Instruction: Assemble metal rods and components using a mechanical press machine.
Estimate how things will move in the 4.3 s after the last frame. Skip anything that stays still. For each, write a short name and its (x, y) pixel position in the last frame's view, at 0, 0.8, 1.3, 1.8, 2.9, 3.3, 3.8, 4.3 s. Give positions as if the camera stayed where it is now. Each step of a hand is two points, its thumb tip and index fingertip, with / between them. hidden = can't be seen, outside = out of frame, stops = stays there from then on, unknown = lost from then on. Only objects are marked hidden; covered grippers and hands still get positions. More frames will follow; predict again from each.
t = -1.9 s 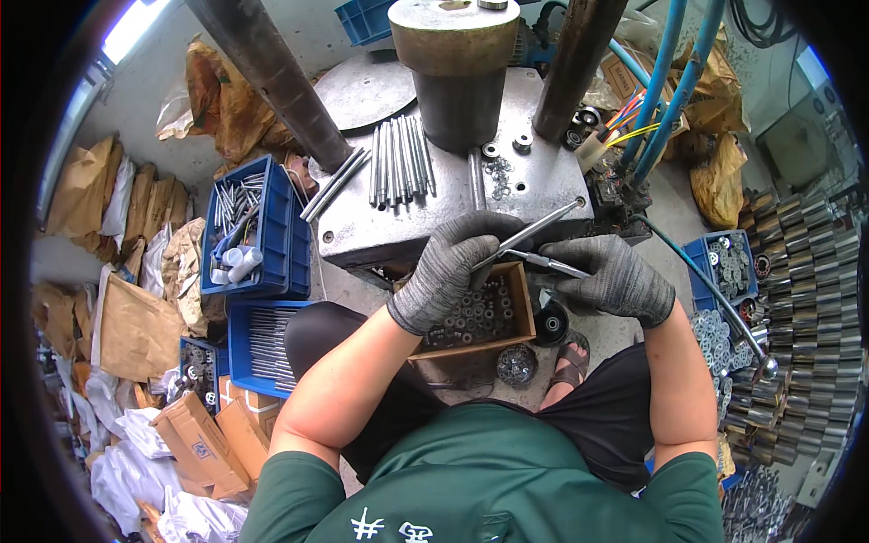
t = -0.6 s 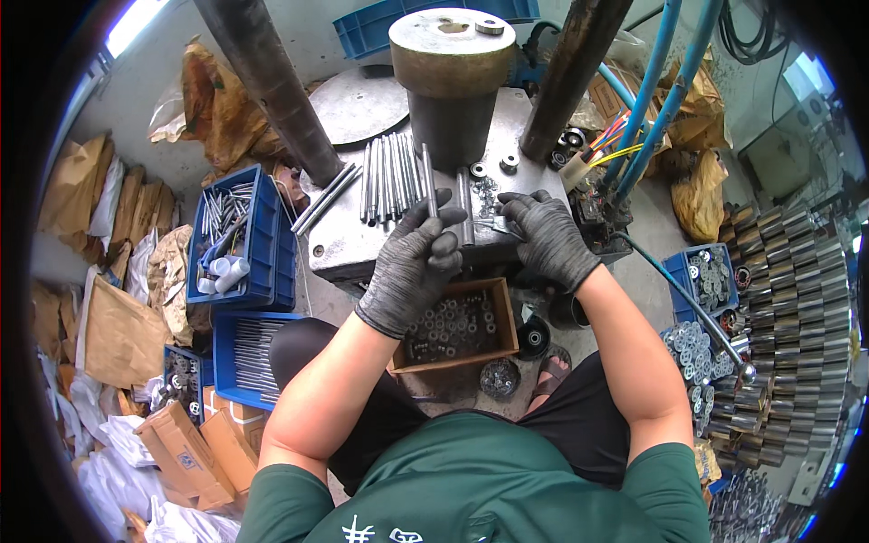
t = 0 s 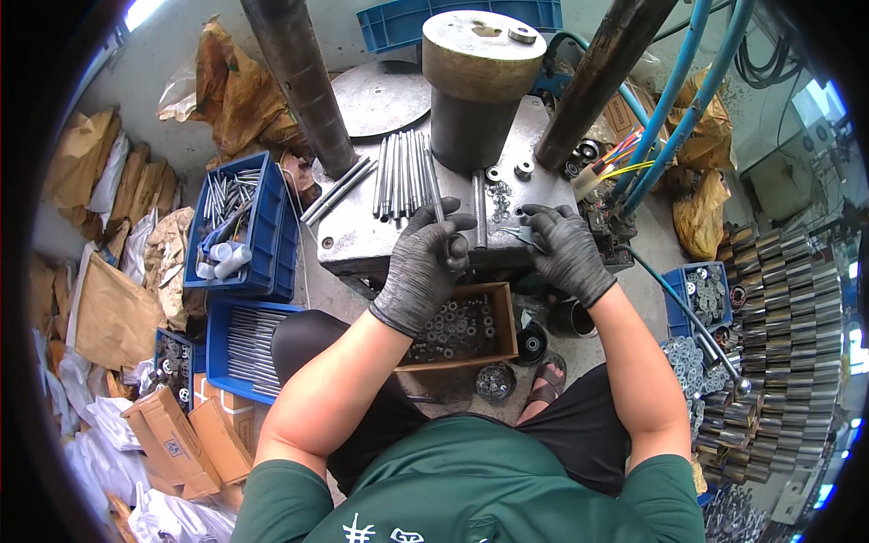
metal circlip pliers: (527, 238) (565, 236) (562, 243) (539, 259) (578, 235) (577, 255) (554, 283) (549, 286)
steel rod with stepped end: (439, 204) (465, 213) (508, 232) (466, 212) (505, 224) (507, 242) (519, 271) (507, 275)
left hand: (449, 225)/(453, 204) (478, 240)/(483, 228) (518, 262)/(516, 256) (486, 233)/(485, 237) (482, 239)/(488, 221) (479, 249)/(492, 226) (507, 263)/(520, 256) (499, 259)/(521, 263)
right hand: (537, 245)/(531, 222) (544, 247)/(549, 240) (530, 262)/(534, 249) (560, 279)/(547, 236) (577, 258)/(578, 224) (579, 276)/(573, 242) (566, 310)/(551, 274) (554, 314)/(537, 274)

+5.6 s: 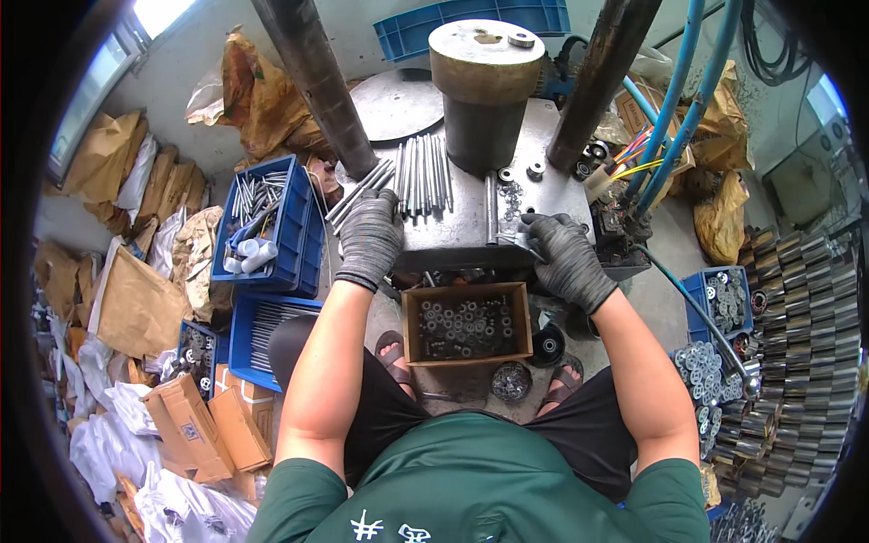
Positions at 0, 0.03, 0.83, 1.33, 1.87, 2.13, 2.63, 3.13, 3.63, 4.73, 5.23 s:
metal circlip pliers: (524, 243) (521, 243) (566, 191) (562, 182) (588, 177) (589, 180) (582, 209) (573, 231) (575, 213) (547, 248) (555, 248)
steel rod with stepped end: hidden hidden hidden hidden (404, 193) (474, 196) (543, 213) (540, 233) (511, 201) (476, 206) (491, 204)
left hand: (391, 214)/(392, 205) (390, 215)/(391, 205) (392, 220)/(388, 209) (385, 222)/(374, 207) (403, 201)/(415, 190) (484, 224)/(486, 209) (541, 241)/(542, 229) (538, 248)/(540, 238) (525, 238)/(526, 230) (499, 226)/(495, 223) (501, 227)/(504, 221)
right hand: (547, 255)/(533, 228) (544, 256)/(529, 228) (562, 210)/(567, 192) (562, 197)/(566, 187) (567, 197)/(575, 182) (562, 207)/(571, 194) (558, 239)/(560, 227) (555, 252)/(554, 238) (565, 231)/(568, 222) (568, 268)/(552, 232) (569, 263)/(559, 232)

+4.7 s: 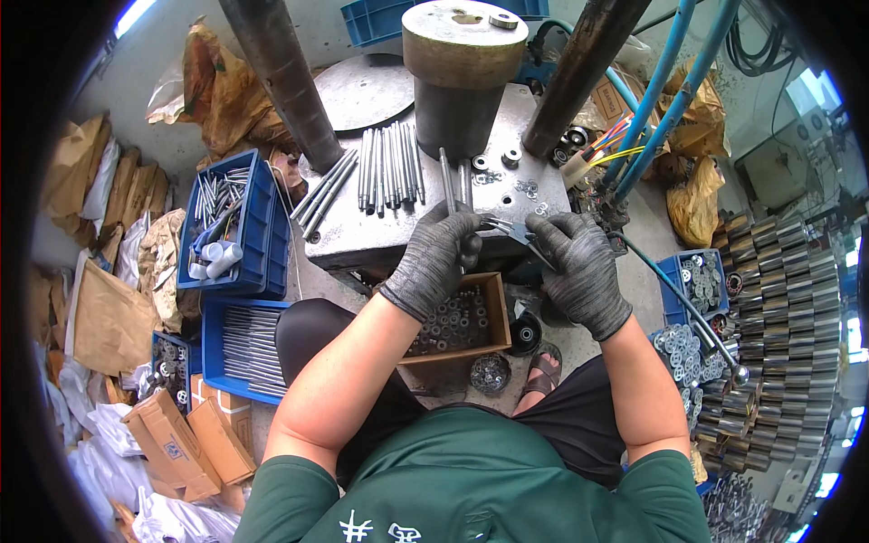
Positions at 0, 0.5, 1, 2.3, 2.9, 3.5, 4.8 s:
metal circlip pliers: (527, 240) (535, 239) (571, 225) (541, 266) (526, 276) (560, 235) (516, 239)
steel rod with stepped end: (449, 197) (466, 194) (494, 220) (505, 243) (508, 241) (464, 210) (449, 208)
left hand: (474, 217)/(470, 214) (478, 218)/(480, 212) (476, 238)/(478, 215) (471, 248)/(491, 235) (469, 256)/(498, 235) (437, 223)/(474, 203) (456, 232)/(465, 217)
right hand: (549, 259)/(533, 223) (550, 254)/(539, 223) (569, 247)/(568, 213) (546, 294)/(530, 256) (537, 305)/(520, 266) (551, 272)/(537, 247) (532, 243)/(535, 232)

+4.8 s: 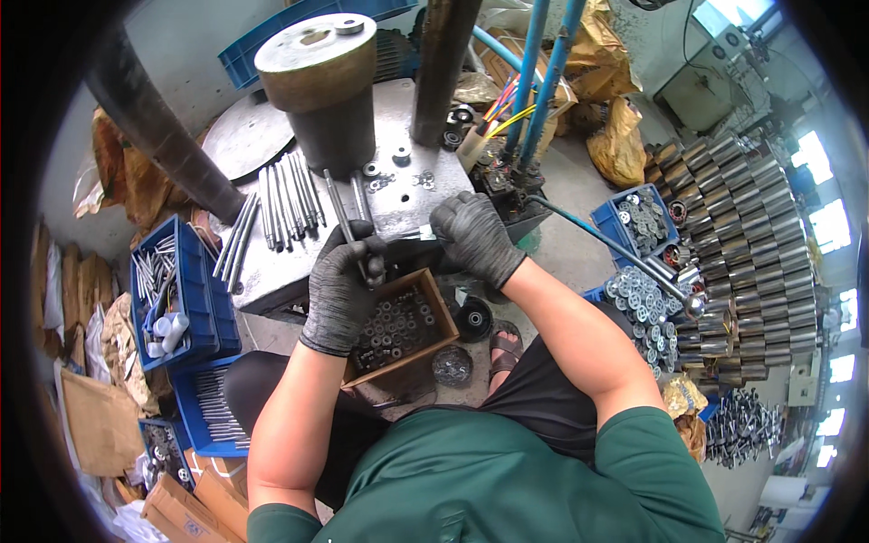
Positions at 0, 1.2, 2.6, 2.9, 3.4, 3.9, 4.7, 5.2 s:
metal circlip pliers: (425, 233) (451, 206) (450, 195) (449, 182) (418, 233) (410, 239) (412, 240) (452, 210)
steel rod with stepped end: (345, 225) (398, 219) (361, 213) (348, 217) (333, 222) (335, 221) (336, 222) (368, 212)
left hand: (357, 247)/(364, 228) (417, 247)/(413, 239) (384, 240)/(380, 235) (373, 233)/(372, 232) (359, 232)/(368, 231) (364, 235)/(357, 231) (365, 234)/(359, 234) (359, 234)/(367, 210)
right hand: (443, 232)/(442, 221) (430, 239)/(434, 227) (442, 211)/(441, 196) (451, 193)/(453, 183) (451, 243)/(423, 208) (439, 242)/(415, 225) (445, 246)/(415, 224) (459, 233)/(449, 199)

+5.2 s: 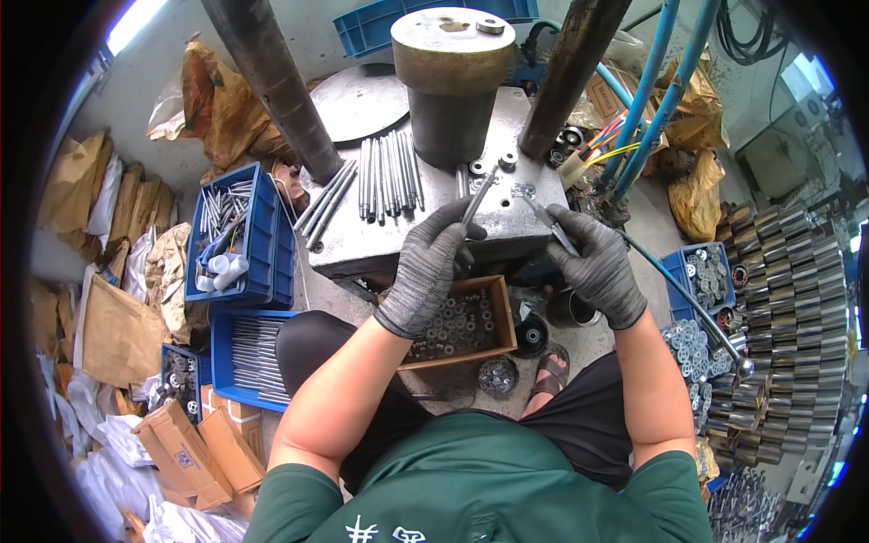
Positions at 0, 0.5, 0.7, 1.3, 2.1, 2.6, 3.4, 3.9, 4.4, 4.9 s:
metal circlip pliers: (553, 225) (558, 249) (549, 266) (539, 278) (533, 277) (548, 225) (567, 220) (574, 192) (574, 187) (571, 197)
steel rod with stepped end: (474, 206) (491, 239) (500, 254) (497, 267) (488, 255) (340, 174) (329, 209) hidden hidden hidden
steel rod with stepped end: hidden hidden hidden hidden hidden hidden hidden (352, 201) (347, 215) (363, 237)
left hand: (461, 225)/(471, 205) (468, 251)/(480, 228) (479, 264)/(493, 245) (491, 258)/(508, 260) (482, 244)/(494, 249) (344, 201)/(353, 178) (367, 222)/(369, 202) (374, 239)/(372, 228) (364, 258)/(368, 234) (347, 221)/(333, 203)
right hand: (555, 248)/(552, 215) (567, 272)/(552, 238) (559, 287)/(541, 251) (552, 297)/(534, 264) (545, 308)/(524, 279) (553, 261)/(540, 228) (561, 241)/(555, 209) (567, 217)/(563, 201) (567, 216)/(568, 202) (564, 222)/(564, 198)

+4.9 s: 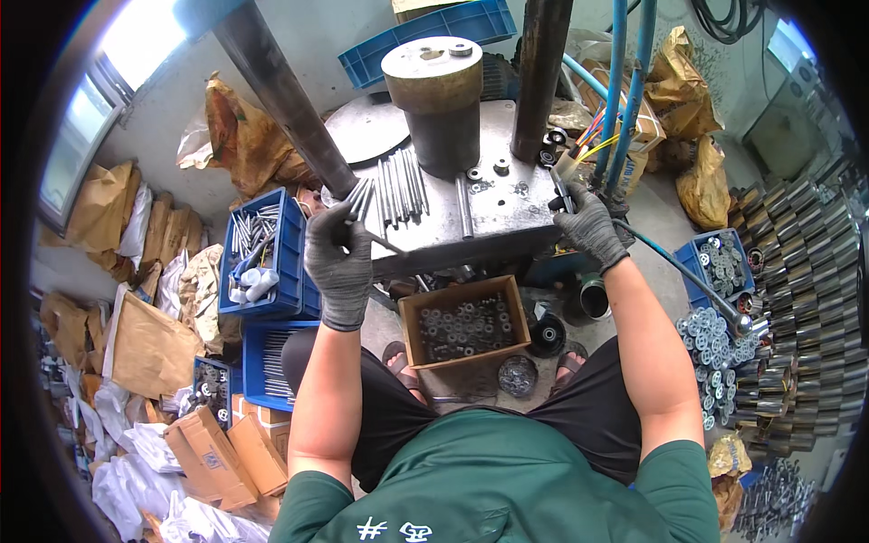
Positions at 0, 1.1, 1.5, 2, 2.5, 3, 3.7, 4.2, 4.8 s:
metal circlip pliers: (562, 191) (548, 223) (556, 209) (532, 230) (518, 228) (570, 196) (510, 238) (528, 234) (549, 222)
steel rod with stepped end: (372, 236) (452, 192) (485, 210) (492, 218) (458, 207) (457, 224) (448, 232) (456, 210) (483, 223)
left hand: (358, 224)/(346, 208) (458, 204)/(463, 201) (498, 231)/(495, 225) (502, 245)/(499, 238) (479, 227)/(479, 222) (474, 228)/(474, 224) (467, 229)/(464, 230) (470, 228)/(472, 228) (466, 239)/(468, 217)
right hand: (558, 215)/(556, 193) (542, 226)/(545, 220) (531, 231)/(535, 221) (516, 243)/(524, 236) (512, 240)/(520, 231) (549, 197)/(556, 181) (538, 247)/(513, 221) (544, 244)/(526, 217) (557, 242)/(545, 212)

